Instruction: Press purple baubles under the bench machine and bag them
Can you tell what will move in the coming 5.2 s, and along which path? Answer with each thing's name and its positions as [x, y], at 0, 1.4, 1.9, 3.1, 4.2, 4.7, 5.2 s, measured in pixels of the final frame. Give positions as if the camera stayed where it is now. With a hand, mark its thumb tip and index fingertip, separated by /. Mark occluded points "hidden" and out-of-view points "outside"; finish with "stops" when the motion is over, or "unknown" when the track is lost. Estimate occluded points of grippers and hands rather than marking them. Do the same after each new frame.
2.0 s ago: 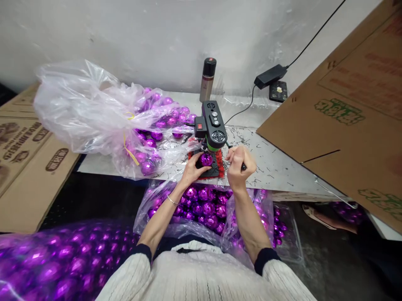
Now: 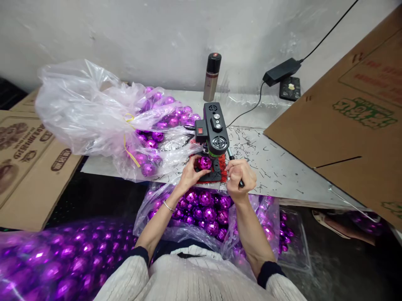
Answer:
black press lever: [240, 181] [233, 184] [227, 183] [238, 182] [237, 183] [237, 182] [245, 178]
shiny purple bauble: [205, 162] [209, 161] [208, 166] [183, 182] [183, 182] hidden hidden
shiny purple bauble: hidden hidden hidden hidden [180, 155] [190, 162] [202, 159]
left hand: [210, 171]/[201, 158] [213, 172]/[209, 158] [213, 171]/[209, 157] [177, 157]/[176, 161] [179, 153]/[181, 149] [190, 162]/[188, 156] [207, 163]/[198, 153]
right hand: [233, 167]/[227, 177] [230, 179]/[222, 181] [228, 178]/[221, 182] [233, 169]/[226, 179] [231, 171]/[225, 179] [231, 171]/[225, 179] [237, 162]/[228, 174]

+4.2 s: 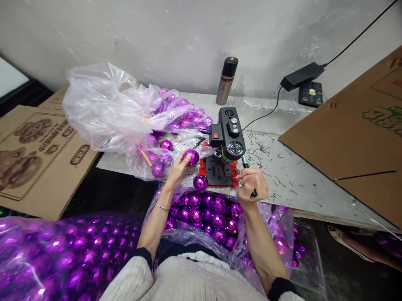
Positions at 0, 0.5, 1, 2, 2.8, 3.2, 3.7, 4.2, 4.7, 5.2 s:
black press lever: [252, 190] [252, 190] [263, 185] [248, 191] [253, 190] [254, 190] [254, 190] [253, 190] [257, 187] [265, 182]
shiny purple bauble: [191, 157] [201, 164] [212, 163] [220, 169] [220, 168] [197, 200] hidden hidden hidden hidden
shiny purple bauble: [166, 147] [166, 147] [166, 147] [166, 147] [166, 147] [166, 147] [163, 146] [174, 139] [202, 164] [215, 163]
left hand: [191, 155]/[192, 151] [201, 164]/[199, 158] [218, 167]/[209, 155] [225, 176]/[218, 160] [225, 175]/[218, 159] [200, 207]/[200, 190] [171, 144]/[167, 138] [173, 138]/[175, 136] [200, 161]/[198, 159] [220, 167]/[213, 158]
right hand: [247, 177]/[239, 185] [246, 177]/[239, 185] [255, 169]/[243, 180] [246, 183]/[235, 187] [249, 179]/[239, 185] [251, 176]/[240, 185] [250, 176]/[239, 185] [249, 177]/[239, 185] [252, 173]/[241, 183] [259, 164]/[246, 177]

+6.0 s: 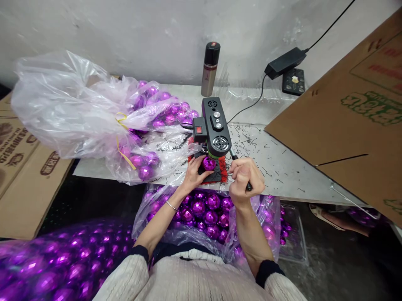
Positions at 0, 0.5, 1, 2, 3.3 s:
black press lever: [247, 183] [235, 187] [235, 187] [249, 179] [243, 172]
shiny purple bauble: [209, 164] [209, 164] [210, 164] [199, 168] hidden
left hand: [213, 171]/[206, 156] [212, 172]/[206, 156] [212, 172]/[207, 157] [203, 176]/[196, 160] [204, 206]/[210, 198]
right hand: [240, 167]/[231, 180] [232, 179]/[223, 185] [233, 182]/[223, 185] [244, 164]/[230, 175] [233, 228]/[237, 214]

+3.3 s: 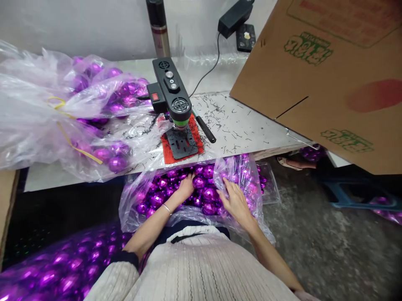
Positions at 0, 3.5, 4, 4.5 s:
left hand: [191, 184]/[195, 175] [193, 234]/[196, 212] [185, 245]/[190, 252] unknown
right hand: [217, 191]/[219, 179] [246, 173]/[239, 167] [207, 238]/[199, 241] [209, 249]/[207, 252]

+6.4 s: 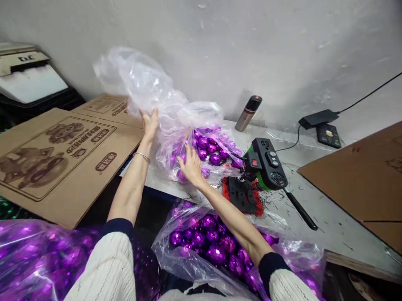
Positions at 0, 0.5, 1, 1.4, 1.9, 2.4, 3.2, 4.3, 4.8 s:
black press lever: [301, 211] [301, 211] [301, 211] [301, 211] [301, 211] [301, 211] [304, 218] [276, 219] [305, 220]
shiny purple bauble: hidden hidden hidden [203, 149] [225, 192] [241, 189] [244, 192] [244, 194] [243, 227]
clear bauble bag with yellow tie: [171, 121] [177, 130] stops
right hand: [178, 158]/[186, 144] [198, 170]/[203, 157] [191, 189]/[193, 176] [189, 188]/[187, 177] [234, 238]/[226, 228] [252, 248]/[245, 236] [281, 210]/[288, 199] [273, 211]/[264, 213] [291, 201]/[286, 214]

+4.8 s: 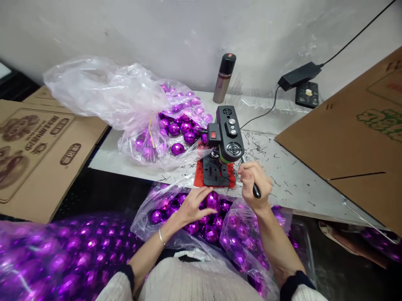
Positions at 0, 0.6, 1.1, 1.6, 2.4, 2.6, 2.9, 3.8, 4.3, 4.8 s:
black press lever: [254, 187] [250, 189] [251, 188] [252, 188] [251, 188] [249, 189] [244, 190] [239, 189] [250, 189] [248, 189]
shiny purple bauble: [178, 149] [179, 147] [197, 160] [212, 165] [217, 167] [217, 168] [217, 168] [218, 167] [205, 198] hidden
left hand: [216, 215]/[213, 188] [184, 151]/[181, 141] [195, 157]/[194, 150] [215, 172]/[211, 159] [222, 175]/[216, 159] [221, 175]/[215, 160] [221, 176]/[215, 161] [221, 175]/[215, 160] [212, 204]/[205, 178] [197, 141]/[191, 132]
right hand: [244, 171]/[239, 184] [242, 172]/[236, 183] [242, 172]/[235, 182] [243, 171]/[235, 181] [243, 173]/[235, 181] [241, 174]/[234, 182] [238, 179]/[231, 183] [237, 181]/[230, 185] [244, 171]/[236, 184] [243, 172]/[235, 184]

